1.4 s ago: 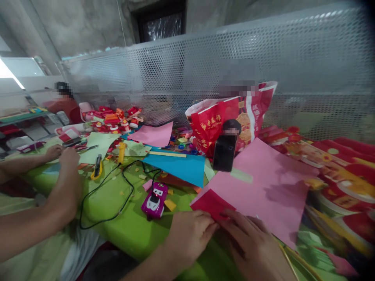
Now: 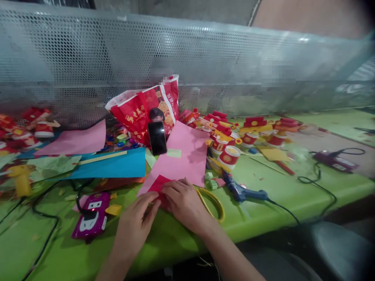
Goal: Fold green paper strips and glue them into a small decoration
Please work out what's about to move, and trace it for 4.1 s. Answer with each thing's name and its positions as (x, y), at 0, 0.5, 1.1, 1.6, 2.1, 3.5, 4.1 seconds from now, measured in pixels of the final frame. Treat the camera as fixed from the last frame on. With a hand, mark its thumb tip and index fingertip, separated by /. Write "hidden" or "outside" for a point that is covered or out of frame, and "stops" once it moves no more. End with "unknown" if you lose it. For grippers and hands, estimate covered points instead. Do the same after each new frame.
small red paper piece: (160, 188) (159, 185) (157, 189) (150, 189) (152, 193) (146, 192) (142, 190)
left hand: (155, 202)/(158, 195) (153, 200)/(156, 201) (144, 201)/(153, 198) (142, 200)/(148, 187) (142, 204)/(150, 192) (148, 198)/(149, 206) (148, 199)/(150, 199)
right hand: (164, 194)/(158, 193) (170, 195)/(158, 196) (169, 193)/(158, 197) (169, 195)/(168, 186) (178, 198)/(172, 201) (195, 179)/(194, 174) (197, 176)/(193, 178)

